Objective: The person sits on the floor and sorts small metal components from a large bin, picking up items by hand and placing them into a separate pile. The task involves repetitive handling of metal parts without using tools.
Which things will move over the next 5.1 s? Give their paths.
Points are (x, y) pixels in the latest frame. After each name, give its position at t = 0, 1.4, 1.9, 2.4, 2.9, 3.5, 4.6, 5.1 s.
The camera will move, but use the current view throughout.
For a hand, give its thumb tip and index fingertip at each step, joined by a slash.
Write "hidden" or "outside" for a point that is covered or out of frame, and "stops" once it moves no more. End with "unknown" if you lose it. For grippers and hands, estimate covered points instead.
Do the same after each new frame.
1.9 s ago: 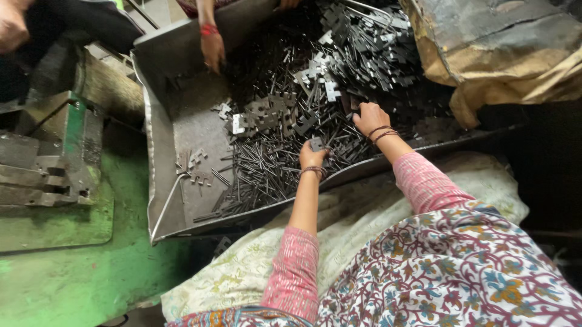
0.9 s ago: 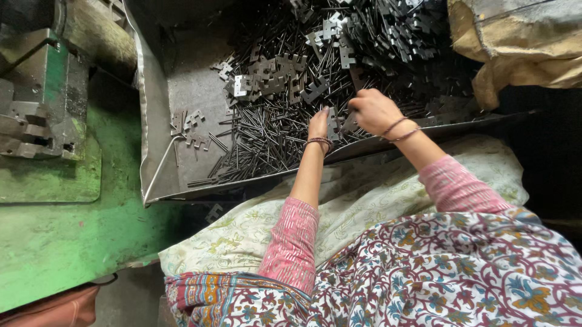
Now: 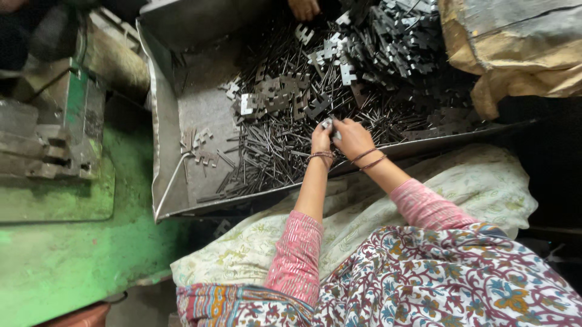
blue-grey notched hinge plate: (317, 106) (317, 106) (317, 106) (317, 106) (317, 106) (329, 114) (330, 124) (325, 121)
left hand: (330, 125)/(332, 121) (353, 121)/(341, 121) (325, 98)/(325, 88) (322, 108)/(324, 89) (336, 98)/(339, 85) (336, 112)/(334, 108) (339, 126)/(330, 117) (337, 122)/(327, 115)
right hand: (335, 139)/(335, 126) (419, 31)/(413, 25) (382, 99)/(380, 93) (381, 102)/(379, 93) (380, 102)/(378, 93) (380, 102)/(379, 96) (368, 99)/(367, 95) (365, 101)/(363, 99)

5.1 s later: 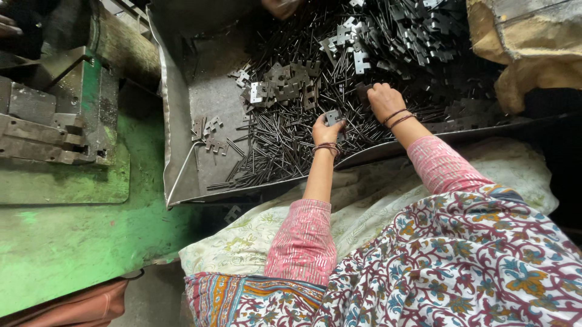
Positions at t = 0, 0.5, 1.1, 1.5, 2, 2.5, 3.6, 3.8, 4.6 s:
brownish notched hinge plate: (363, 91) (366, 106) (367, 114) (368, 112) (340, 121) (344, 120) hidden hidden hidden
silver notched hinge plate: (310, 95) (310, 95) (310, 95) (310, 95) (310, 95) (310, 95) (310, 95) (310, 95) (310, 84)
left hand: (344, 122)/(334, 114) (335, 115)/(331, 112) (332, 111)/(335, 112) (331, 111)/(335, 111) (330, 112)/(337, 110) (339, 113)/(337, 106) (354, 108)/(351, 106) (356, 109)/(353, 108) (316, 96)/(307, 80)
right hand: (375, 99)/(374, 97) (376, 112)/(376, 105) (378, 116)/(379, 114) (379, 117)/(378, 110) (350, 128)/(346, 119) (344, 131)/(343, 110) unknown

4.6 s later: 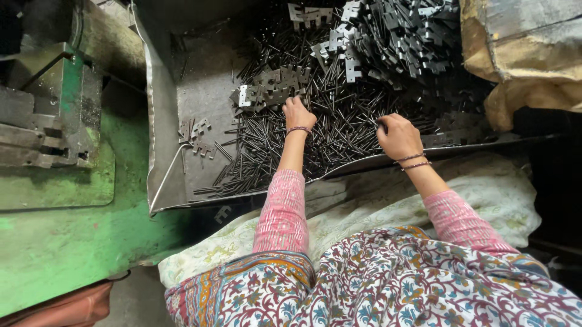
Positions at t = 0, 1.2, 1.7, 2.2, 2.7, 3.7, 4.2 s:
silver notched hinge plate: (302, 97) (332, 126) (325, 123) (330, 129) (330, 131) (333, 130) (338, 134)
dark brown notched hinge plate: hidden hidden hidden hidden hidden (354, 126) (339, 115)
left hand: (306, 114)/(297, 97) (324, 128)/(322, 123) (328, 132)/(319, 126) (332, 138)/(329, 130) (332, 138)/(328, 129) (332, 138)/(328, 128) (333, 138)/(333, 127)
right hand: (380, 127)/(378, 122) (372, 132)/(370, 126) (371, 128)/(370, 126) (348, 139)/(348, 133) (404, 119)/(403, 110) (362, 116)/(362, 108) (340, 136)/(331, 133)

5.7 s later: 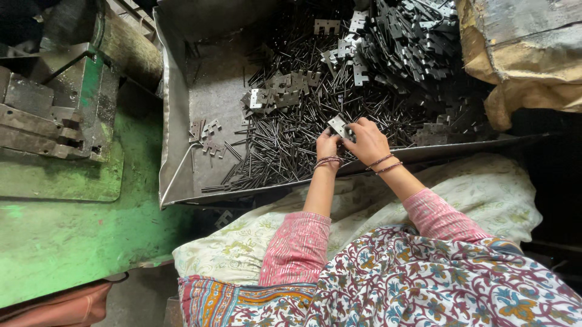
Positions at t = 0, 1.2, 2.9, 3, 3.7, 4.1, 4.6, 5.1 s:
grey notched hinge plate: hidden hidden hidden hidden hidden (296, 99) (328, 111) (323, 114)
left hand: (339, 135)/(339, 125) (341, 136)/(342, 126) (370, 130)/(358, 130) (351, 126)/(346, 123) (282, 102)/(284, 94) (294, 106)/(294, 100) (325, 121)/(325, 116) (329, 111)/(330, 111)
right hand: (344, 141)/(349, 129) (346, 136)/(351, 126) (442, 48)/(437, 42) (389, 115)/(386, 109) (378, 123)/(378, 121) (379, 125)/(379, 124) stops

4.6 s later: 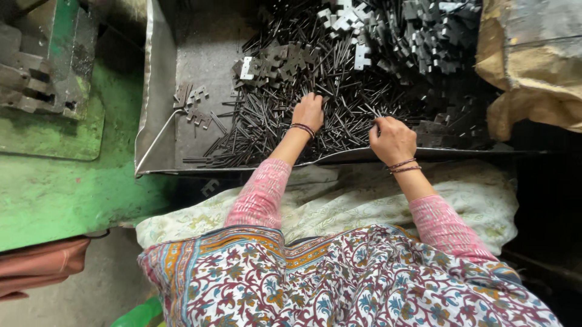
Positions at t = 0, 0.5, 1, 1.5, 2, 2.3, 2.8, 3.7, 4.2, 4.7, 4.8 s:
grey notched hinge plate: (320, 98) (315, 102) (327, 124) (328, 120) (330, 116) (328, 115) (333, 118) (323, 114) stops
dark grey notched hinge plate: hidden hidden hidden (431, 52) (378, 107) (358, 116) (343, 125) (330, 121) (331, 124) (335, 131) (335, 132)
left hand: (316, 108)/(317, 102) (321, 99)/(323, 99) (330, 118)/(330, 117) (332, 123)/(332, 117) (334, 120)/(334, 113) (335, 120)/(332, 113) (337, 121)/(336, 113) (327, 116)/(329, 109) (326, 118)/(325, 104) (331, 123)/(324, 102) (331, 123)/(325, 105)
right hand: (374, 125)/(376, 123) (371, 125)/(374, 124) (386, 117)/(385, 111) (417, 66)/(426, 62) (393, 112)/(388, 109) (374, 119)/(368, 114) (347, 115)/(341, 111) (328, 131)/(331, 113) (327, 138)/(334, 120) (335, 144)/(337, 122) (335, 144)/(338, 121)

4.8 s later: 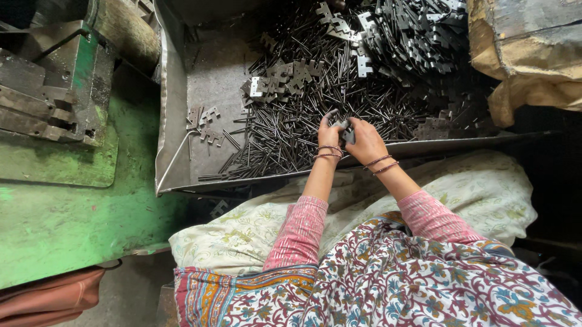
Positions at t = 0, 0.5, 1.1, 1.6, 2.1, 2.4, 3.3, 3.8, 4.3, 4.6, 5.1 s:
grey notched hinge plate: (334, 118) (336, 124) (341, 129) (341, 130) (338, 126) (336, 127) (369, 93) hidden hidden hidden hidden
dark grey notched hinge plate: (347, 133) (344, 131) (345, 133) (344, 133) (340, 129) (338, 130) (372, 94) hidden hidden hidden hidden
left hand: (343, 126)/(335, 110) (332, 117)/(335, 115) (335, 118)/(335, 119) (338, 117)/(339, 116) (334, 114)/(339, 111) (331, 115)/(335, 111) (320, 121)/(330, 116) (328, 130)/(334, 126) (295, 117)/(300, 112) (225, 125)/(225, 125) (210, 134)/(211, 133)
right hand: (349, 143)/(350, 121) (348, 144)/(348, 121) (348, 143)/(350, 123) (345, 144)/(347, 117) (343, 141)/(345, 116) (340, 139)/(341, 116) (376, 106)/(379, 86) unknown

